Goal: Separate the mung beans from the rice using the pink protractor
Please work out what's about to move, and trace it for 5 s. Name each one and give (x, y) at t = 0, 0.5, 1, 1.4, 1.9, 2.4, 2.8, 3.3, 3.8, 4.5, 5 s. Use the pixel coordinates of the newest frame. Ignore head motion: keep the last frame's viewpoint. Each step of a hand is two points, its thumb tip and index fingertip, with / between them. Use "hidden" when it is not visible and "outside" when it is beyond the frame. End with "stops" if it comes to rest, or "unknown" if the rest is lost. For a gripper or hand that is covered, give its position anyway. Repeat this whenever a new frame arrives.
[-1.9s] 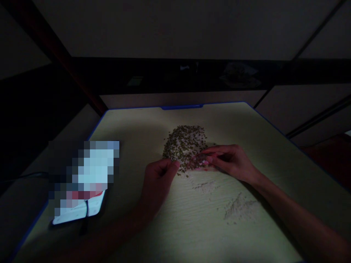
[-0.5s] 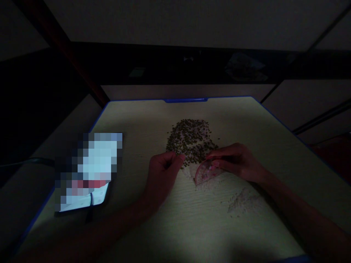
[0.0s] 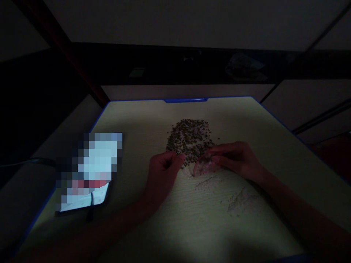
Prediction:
pink protractor: (204, 167) (204, 161) (204, 160) (201, 160) (201, 161) (197, 158) (194, 157) (196, 166) (193, 161) (195, 166) (191, 165)
left hand: (182, 156)/(172, 173) (182, 155)/(171, 173) (182, 155)/(171, 173) (182, 156)/(171, 172) (164, 141)/(154, 156) (166, 141)/(157, 156) (168, 142)/(160, 158) stops
right hand: (211, 160)/(206, 155) (212, 157)/(207, 152) (211, 156)/(205, 152) (208, 156)/(203, 152) (207, 157)/(202, 153) (206, 156)/(201, 151) (203, 156)/(196, 151) (204, 160)/(198, 156) (202, 160)/(195, 156) (204, 162)/(198, 159) (202, 163)/(196, 158)

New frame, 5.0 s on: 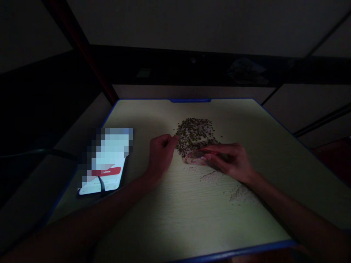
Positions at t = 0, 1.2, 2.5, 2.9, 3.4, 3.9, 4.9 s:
pink protractor: (196, 158) (200, 152) (198, 151) (198, 151) (197, 152) (197, 155) (196, 156)
right hand: (206, 156)/(200, 152) (211, 151)/(204, 147) (210, 151)/(202, 147) (208, 152)/(201, 147) (207, 153)/(200, 148) (205, 155)/(198, 151) (205, 156)/(198, 152)

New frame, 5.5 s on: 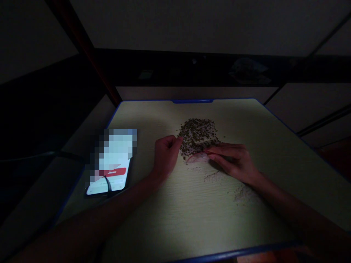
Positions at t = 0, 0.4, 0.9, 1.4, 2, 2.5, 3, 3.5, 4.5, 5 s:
pink protractor: (199, 158) (200, 160) (200, 156) (199, 152) (198, 157) (196, 157) (195, 153) (192, 156) (203, 187) (191, 204)
right hand: (209, 157)/(201, 153) (210, 159)/(201, 155) (210, 157)/(203, 152) (208, 156)/(200, 150) (207, 157)/(200, 153) (206, 159)/(198, 154) (205, 156)/(197, 151) (203, 159)/(193, 154) (223, 192)/(208, 189) (208, 194)/(196, 204)

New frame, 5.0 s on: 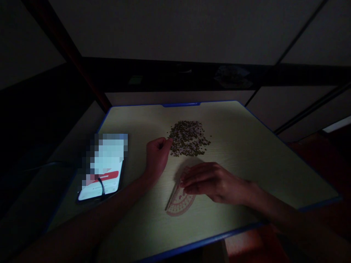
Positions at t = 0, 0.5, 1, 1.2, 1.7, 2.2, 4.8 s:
pink protractor: (180, 198) (207, 191) (230, 196) (238, 200) (215, 164) (231, 184) (266, 215)
small heap of white rice: hidden hidden hidden (234, 202) (234, 188) (233, 194) (276, 260)
orange plastic container: (246, 245) (246, 245) (246, 245) (246, 245) (246, 245) (246, 245) (253, 236)
left hand: (172, 140)/(165, 153) (172, 140)/(165, 153) (172, 140)/(163, 152) (172, 140)/(164, 152) (172, 140)/(163, 152) (173, 139)/(164, 152) outside
right hand: (195, 188)/(185, 198) (216, 186)/(209, 193) (239, 192)/(232, 198) (245, 192)/(238, 199) (230, 164)/(216, 165) (250, 186)/(233, 184) (270, 202)/(267, 219)

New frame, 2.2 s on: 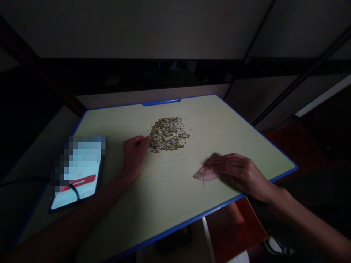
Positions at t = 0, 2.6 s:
pink protractor: (207, 172) (234, 194)
small heap of white rice: (209, 180) (242, 229)
orange plastic container: (235, 228) (236, 216)
left hand: (150, 138)/(142, 151) (241, 250)/(240, 246)
right hand: (222, 171)/(208, 172) (237, 182)/(235, 197)

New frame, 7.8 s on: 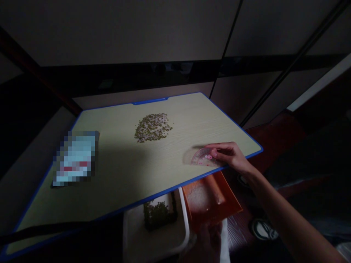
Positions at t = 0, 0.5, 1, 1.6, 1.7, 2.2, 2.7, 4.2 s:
pink protractor: (205, 156) (203, 158) (204, 152) (188, 118) (185, 116) (176, 116) (173, 115) (175, 119)
right hand: (209, 154)/(203, 149) (208, 154)/(203, 150) (208, 149)/(204, 143) (191, 114)/(191, 112) (188, 112)/(188, 109) (179, 114)/(179, 111) (175, 114)/(174, 111) (177, 118)/(174, 114)

